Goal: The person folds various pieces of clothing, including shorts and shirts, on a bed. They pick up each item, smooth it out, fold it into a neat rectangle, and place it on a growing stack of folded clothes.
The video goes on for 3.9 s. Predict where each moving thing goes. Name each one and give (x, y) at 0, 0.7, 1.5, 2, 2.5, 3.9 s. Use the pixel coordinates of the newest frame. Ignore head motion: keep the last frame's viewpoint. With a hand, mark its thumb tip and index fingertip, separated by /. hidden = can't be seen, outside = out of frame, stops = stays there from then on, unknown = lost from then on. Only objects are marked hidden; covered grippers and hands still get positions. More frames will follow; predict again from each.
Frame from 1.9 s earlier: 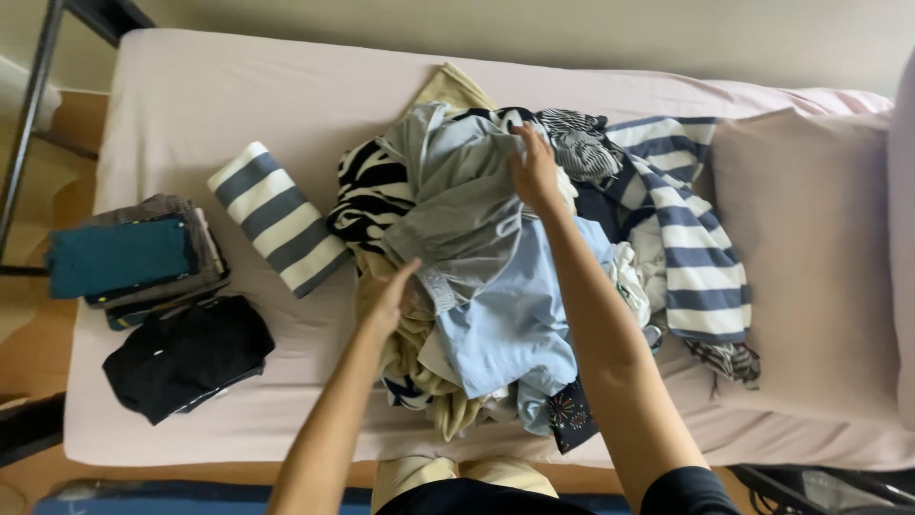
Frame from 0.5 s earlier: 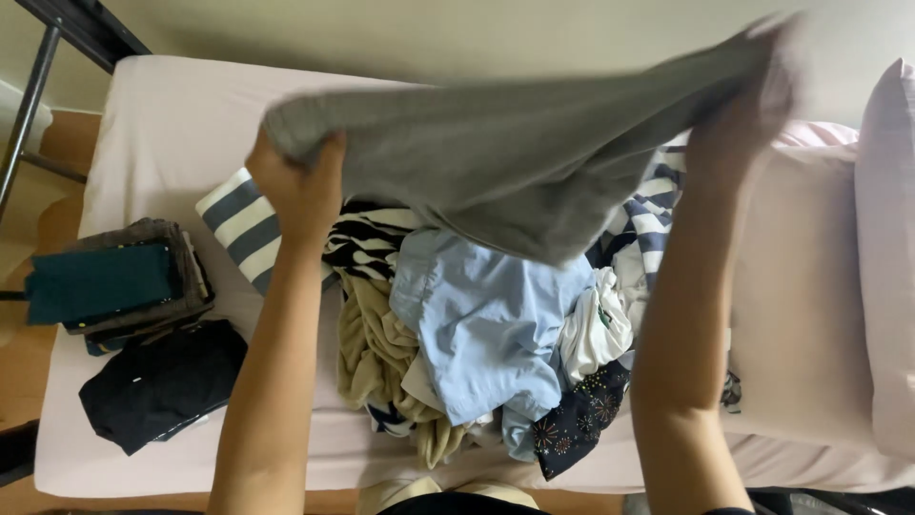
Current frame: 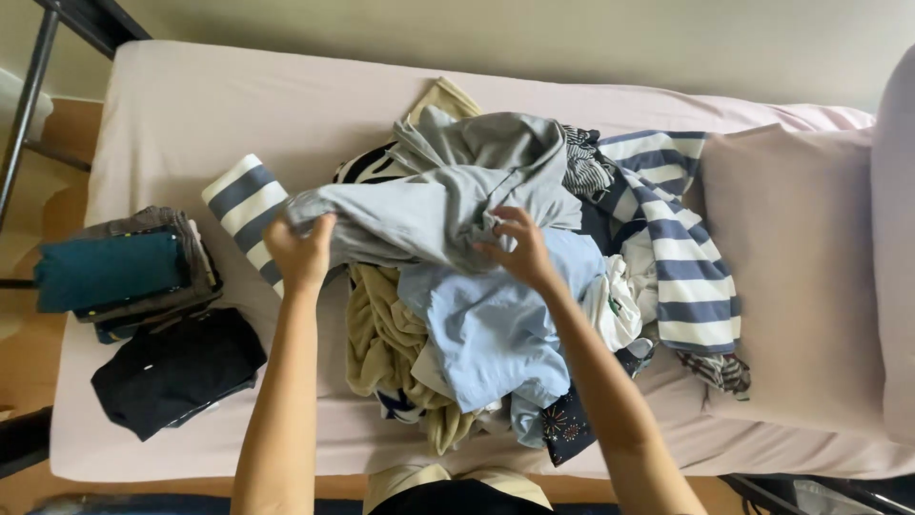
light grey pants: (450, 197) (450, 192) (439, 222) (446, 234) (448, 222) (429, 239)
left hand: (332, 219)/(326, 215) (335, 247)/(280, 230) (406, 293)/(410, 297) (374, 301)/(376, 297) (317, 288)/(323, 289) (276, 209)/(274, 205)
right hand: (477, 255)/(492, 247) (469, 262)/(481, 258) (489, 236)/(481, 221) (459, 222)/(433, 191) (549, 164)/(546, 148) (584, 243)/(570, 236)

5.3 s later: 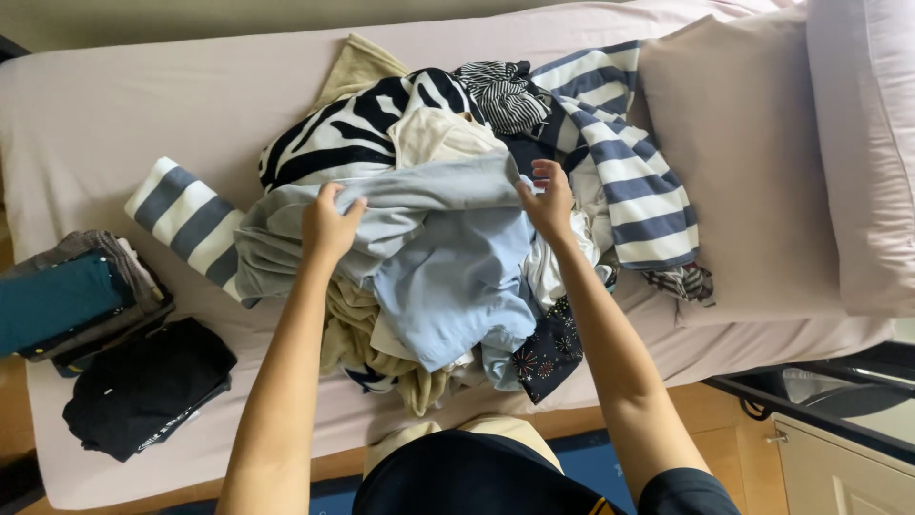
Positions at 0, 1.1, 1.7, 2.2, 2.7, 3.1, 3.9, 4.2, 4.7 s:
light grey pants: (379, 215) (389, 238) (387, 232) (395, 234) (457, 219) (444, 232) (440, 207) (451, 214) (483, 218)
left hand: (364, 200)/(344, 193) (385, 259)/(375, 250) (394, 263)/(382, 254) (397, 262)/(383, 254) (418, 278)/(403, 245) (359, 278)/(360, 267) (390, 277)/(375, 245) (428, 263)/(431, 257) (479, 281)/(489, 273)
right hand: (519, 184)/(534, 163) (507, 209)/(509, 220) (503, 174)/(500, 178) (561, 146)/(554, 146) (786, 88)/(775, 92) (625, 163)/(631, 157) (681, 163)/(686, 155) (749, 153)/(750, 145) (796, 88)/(800, 69)

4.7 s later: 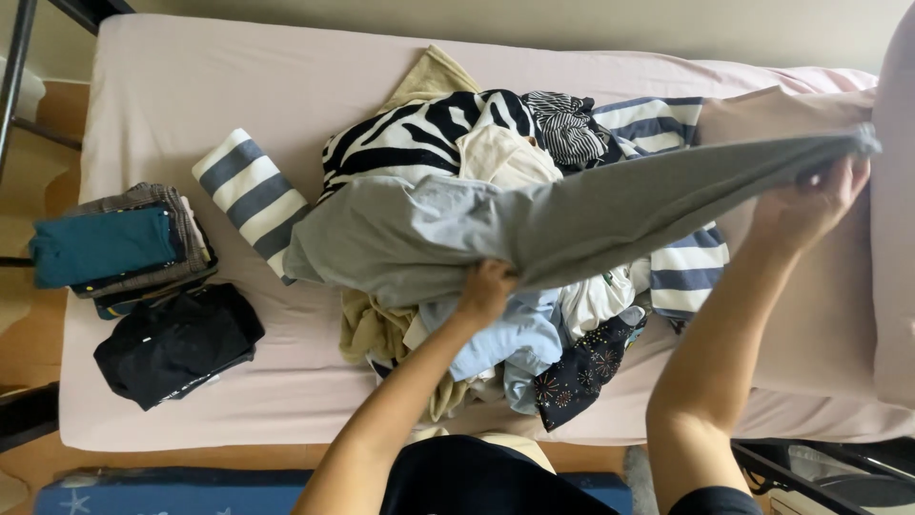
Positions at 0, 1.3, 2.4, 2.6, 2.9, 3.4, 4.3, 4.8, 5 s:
light grey pants: (522, 229) (405, 219) (400, 208) (416, 208) (407, 205) (225, 177) (193, 228) (287, 154) (375, 119)
left hand: (504, 290)/(514, 284) (462, 255)/(458, 236) (312, 190)/(328, 175) (367, 269)/(350, 235) (333, 230)/(335, 226) (11, 200)/(23, 187) (120, 274)/(64, 226) (141, 156)/(145, 150) (248, 71)/(172, 32)
right hand: (851, 152)/(857, 134) (504, 188)/(512, 184) (493, 158)/(473, 164) (468, 266)/(477, 253) (495, 169)/(492, 177) (372, 36)/(385, 50) (314, 167)/(291, 151) (423, 103)/(412, 21) (511, 36)/outside

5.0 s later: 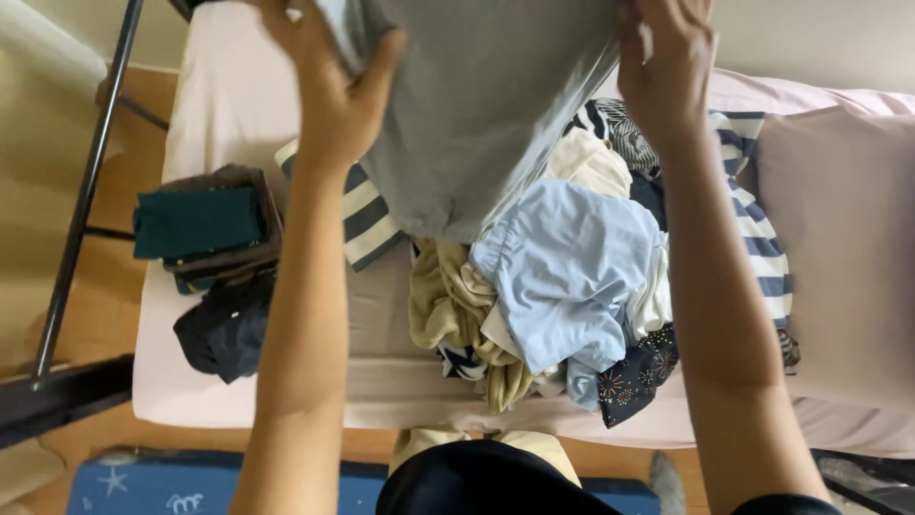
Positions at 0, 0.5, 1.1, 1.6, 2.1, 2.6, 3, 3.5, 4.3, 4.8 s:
light grey pants: (479, 100) (663, 103) (567, 223) (556, 244) (578, 240) (586, 191) (554, 199) (554, 202) (551, 200) (534, 213)
left hand: (374, 43)/outside (512, 140)/(486, 128) (474, 293)/(461, 284) (461, 347)/(441, 347) (497, 290)/(497, 301) (542, 93)/(544, 101) (512, 164)/(509, 161) (489, 212)/(485, 219) (492, 206)/(482, 218) (476, 198)/(461, 213)
right hand: (615, 33)/outside (836, 178)/(856, 121) (626, 317)/(614, 294) (626, 369)/(611, 341) (643, 386)/(643, 368) (689, 184)/(666, 183) (624, 206)/(618, 201) (618, 235)/(608, 229) (624, 246)/(619, 255) (661, 259)/(658, 273)

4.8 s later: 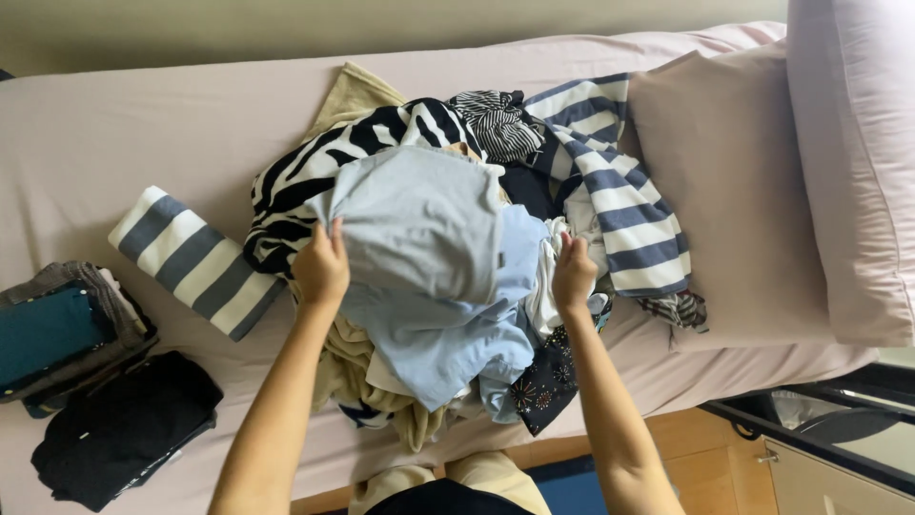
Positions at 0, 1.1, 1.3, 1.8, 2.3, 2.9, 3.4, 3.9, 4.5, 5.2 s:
light grey pants: (415, 222) (410, 208) (410, 214) (406, 216) (414, 210) (414, 204) (423, 226) (410, 255) (408, 241) (414, 235)
left hand: (344, 225)/(337, 243) (413, 247)/(399, 207) (397, 261)/(346, 216) (354, 238)/(326, 231) (348, 227)/(347, 225) (352, 265)/(359, 241) (353, 243)/(356, 226) (335, 206)/(315, 194) (387, 247)/(351, 246) (374, 230)/(387, 237)
right hand: (558, 235)/(561, 250) (416, 234)/(425, 195) (433, 231)/(462, 193) (395, 301)/(399, 238) (459, 280)/(433, 237) (469, 274)/(461, 230) (510, 257)/(513, 216) (492, 199)/(515, 167) (459, 243)/(480, 246) (461, 235)/(451, 242)

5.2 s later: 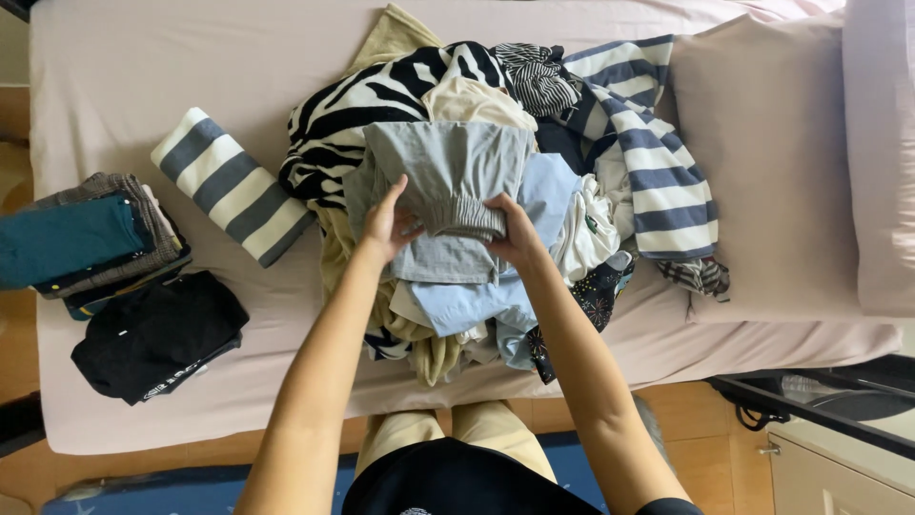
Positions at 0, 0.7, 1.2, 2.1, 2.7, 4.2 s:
light grey pants: (443, 197) (441, 229) (452, 210) (443, 204) (448, 202) (442, 215)
left hand: (405, 187)/(415, 199) (404, 216)/(399, 204) (437, 199)/(407, 174) (423, 228)/(408, 225) (413, 230)/(386, 219) (447, 238)/(442, 154)
right hand: (489, 201)/(478, 207) (500, 219)/(490, 218) (517, 182)/(523, 179) (485, 219)/(499, 211) (486, 221)/(492, 222) (457, 214)/(483, 148)

